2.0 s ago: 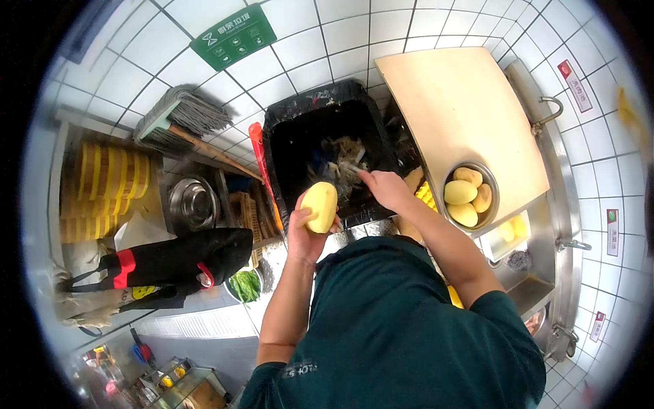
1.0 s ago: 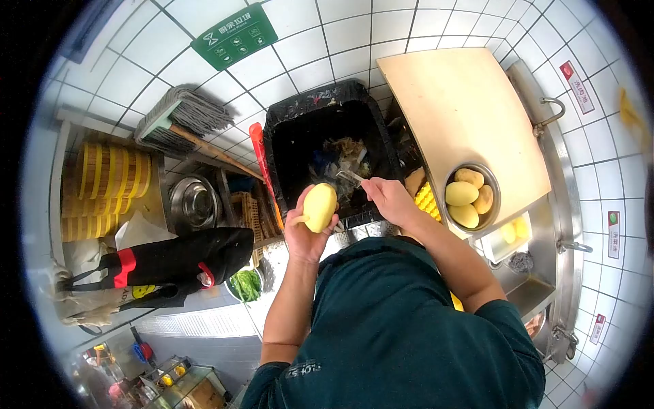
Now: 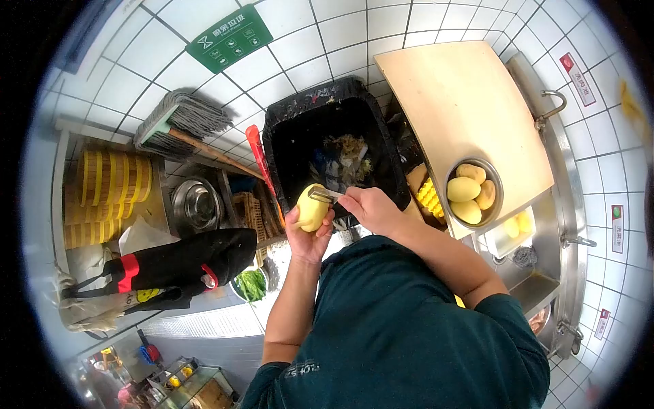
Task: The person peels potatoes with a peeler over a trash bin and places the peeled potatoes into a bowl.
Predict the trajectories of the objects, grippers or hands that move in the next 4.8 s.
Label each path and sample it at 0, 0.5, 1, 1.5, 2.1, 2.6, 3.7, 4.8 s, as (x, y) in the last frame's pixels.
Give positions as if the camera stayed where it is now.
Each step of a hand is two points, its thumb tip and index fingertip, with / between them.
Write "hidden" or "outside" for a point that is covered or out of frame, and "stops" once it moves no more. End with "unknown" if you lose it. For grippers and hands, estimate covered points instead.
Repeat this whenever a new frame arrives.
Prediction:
metal vegetable peeler: (329, 194) (331, 186) (335, 189) (356, 169) (500, 237) (506, 255) (505, 239) (506, 249)
pale yellow peeled potato: (313, 207) (313, 207) (318, 208) (317, 200) (459, 185) (486, 185) (487, 201) (487, 201)
left hand: (292, 207)/(317, 192) (294, 206)/(319, 191) (305, 209)/(315, 190) (310, 198)/(321, 185) (477, 187)/(474, 176) (503, 196)/(499, 178) (491, 178)/(488, 171) (450, 159)/(456, 141)
right hand: (339, 199)/(350, 206) (342, 191)/(351, 204) (348, 193)/(359, 201) (368, 176)/(376, 187) (504, 245)/(488, 254) (508, 263)/(493, 268) (508, 248)/(494, 253) (508, 256)/(495, 263)

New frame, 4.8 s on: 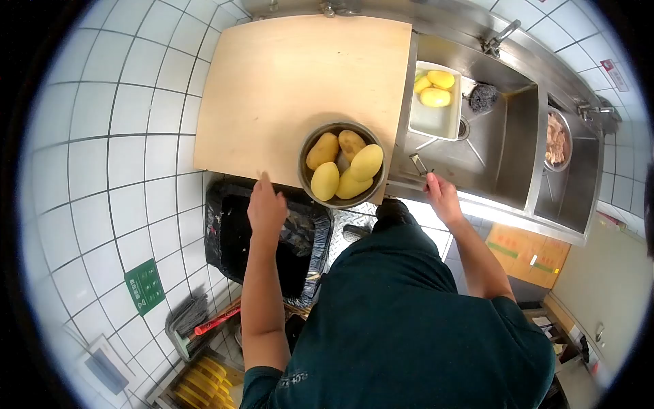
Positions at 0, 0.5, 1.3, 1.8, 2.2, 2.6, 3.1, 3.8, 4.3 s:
metal vegetable peeler: (421, 167) (439, 171) (419, 162) (323, 191) (266, 311) (242, 310) (243, 309) (250, 306) (249, 282)
oval yellow-brown potato: (352, 143) (356, 139) (327, 129) (274, 232) (272, 295) (268, 316) (265, 313) (265, 307) (266, 306)
left hand: (278, 193)/(265, 175) (349, 153)/(361, 142) (317, 143)/(322, 116) (254, 250)/(252, 228) (250, 317)/(253, 306) (252, 339)/(252, 327) (246, 334)/(246, 323) (244, 328)/(245, 315) (245, 327)/(245, 315)
right hand: (428, 174)/(427, 188) (445, 179)/(441, 194) (427, 171)/(421, 187) (333, 199)/(344, 200) (267, 311)/(275, 294) (243, 312)/(257, 298) (243, 311)/(258, 299) (248, 307)/(261, 293) (248, 284)/(264, 272)

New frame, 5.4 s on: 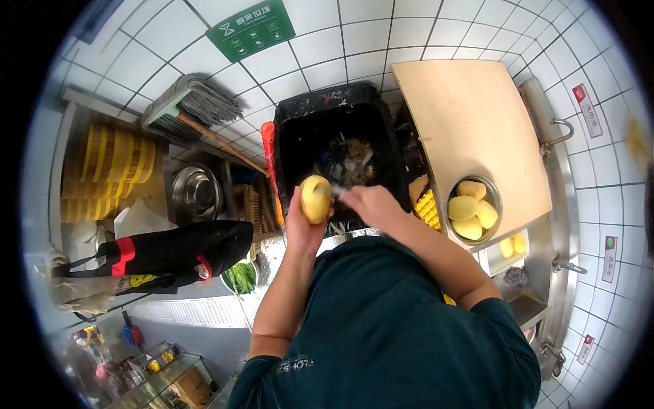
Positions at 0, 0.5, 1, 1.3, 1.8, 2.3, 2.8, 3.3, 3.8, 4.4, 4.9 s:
metal vegetable peeler: (335, 190) (327, 208) (342, 181) (333, 208) (333, 209) (342, 182) (361, 170) (367, 165) (365, 166) (344, 196) (346, 204)
oval yellow-brown potato: (316, 199) (321, 201) (324, 208) (321, 205) (326, 205) (324, 206) (330, 206) (331, 205) (332, 203) (331, 200) (334, 206)
left hand: (299, 188)/(316, 182) (300, 189)/(317, 184) (306, 194)/(324, 192) (300, 191)/(319, 189) (308, 190)/(325, 188) (309, 191)/(324, 189) (315, 194)/(330, 190) (314, 190)/(331, 187) (313, 189)/(334, 184) (315, 187)/(334, 184) (316, 191)/(333, 190)
right hand: (343, 194)/(354, 202) (335, 212)/(353, 211) (348, 193)/(362, 196) (342, 214)/(355, 216) (342, 213)/(357, 214) (351, 189)/(364, 197) (368, 176)/(380, 188) (374, 171)/(383, 182) (372, 176)/(382, 185) (354, 203)/(370, 205) (356, 207)/(373, 204)

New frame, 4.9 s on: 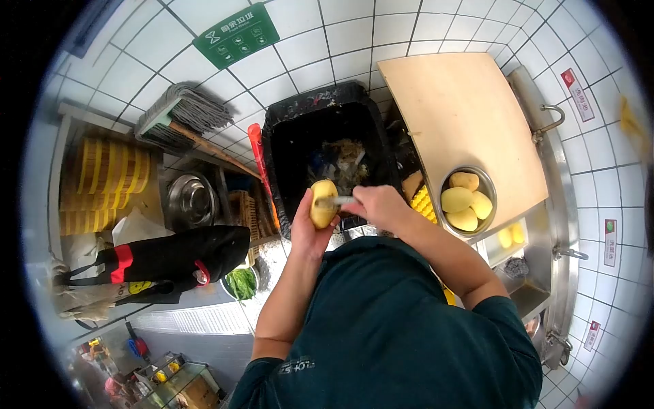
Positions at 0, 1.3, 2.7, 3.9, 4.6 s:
metal vegetable peeler: (335, 200) (330, 212) (354, 171) (326, 187) (329, 184)
left hand: (305, 189)/(323, 187) (303, 194)/(322, 192) (340, 217)/(321, 194) (317, 205)/(302, 185) (314, 204)/(307, 180)
right hand: (345, 202)/(363, 200) (339, 217)/(357, 211) (360, 180)/(377, 184) (336, 193)/(354, 199) (341, 187)/(358, 193)

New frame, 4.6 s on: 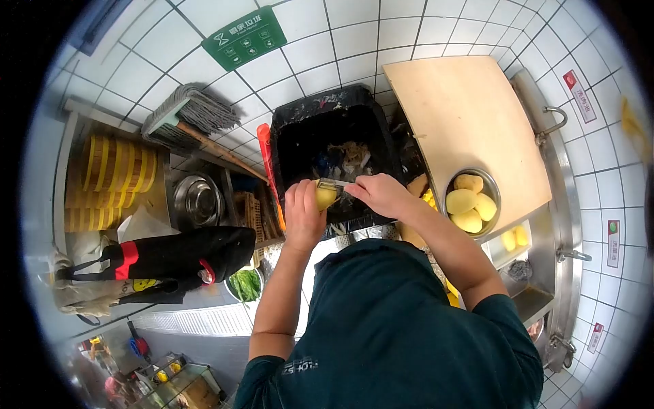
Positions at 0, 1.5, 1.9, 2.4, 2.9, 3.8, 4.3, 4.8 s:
metal vegetable peeler: (336, 184) (333, 185) (340, 176) (347, 174) (332, 192) (346, 175) (341, 172) (337, 202)
left hand: (321, 204)/(315, 180) (336, 202)/(315, 185) (333, 198)/(312, 185) (334, 197)/(313, 184) (339, 199)/(318, 183) (312, 195)/(307, 181) (339, 210)/(330, 183) (336, 211)/(320, 178)
right hand: (348, 187)/(364, 194) (343, 187)/(360, 196) (350, 181)/(359, 192) (355, 176)/(368, 189) (341, 197)/(359, 202) (356, 182)/(363, 199) (351, 180)/(362, 192) (346, 208)/(365, 205)

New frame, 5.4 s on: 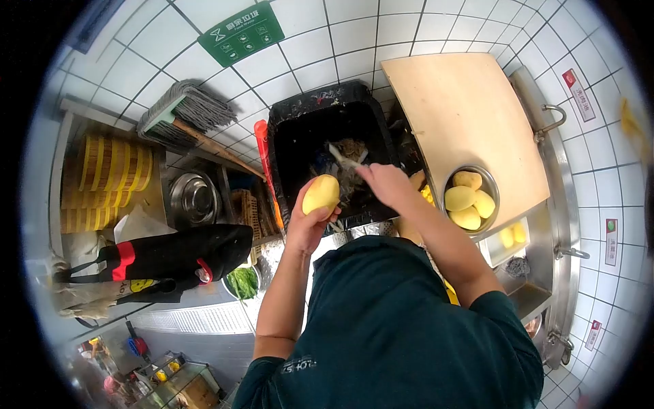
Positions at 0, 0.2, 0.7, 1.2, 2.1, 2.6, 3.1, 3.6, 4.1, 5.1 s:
metal vegetable peeler: (349, 164) (341, 172) (341, 176) (338, 185) (350, 164) (351, 161) (345, 175) (343, 185) (340, 187) (333, 197)
left hand: (327, 211)/(320, 180) (316, 203)/(315, 178) (309, 199)/(311, 178) (309, 199)/(311, 179) (323, 206)/(311, 180) (316, 201)/(316, 178) (309, 199)/(315, 180) (307, 199)/(313, 186) (305, 193)/(313, 179) (305, 192)/(317, 181)
right hand: (358, 170)/(373, 180) (353, 178)/(365, 188) (350, 183)/(363, 190) (349, 192)/(362, 199) (361, 168)/(371, 181) (360, 167)/(366, 177) (357, 180)/(365, 194) (353, 190)/(364, 198) (350, 192)/(363, 198) (341, 202)/(357, 206)

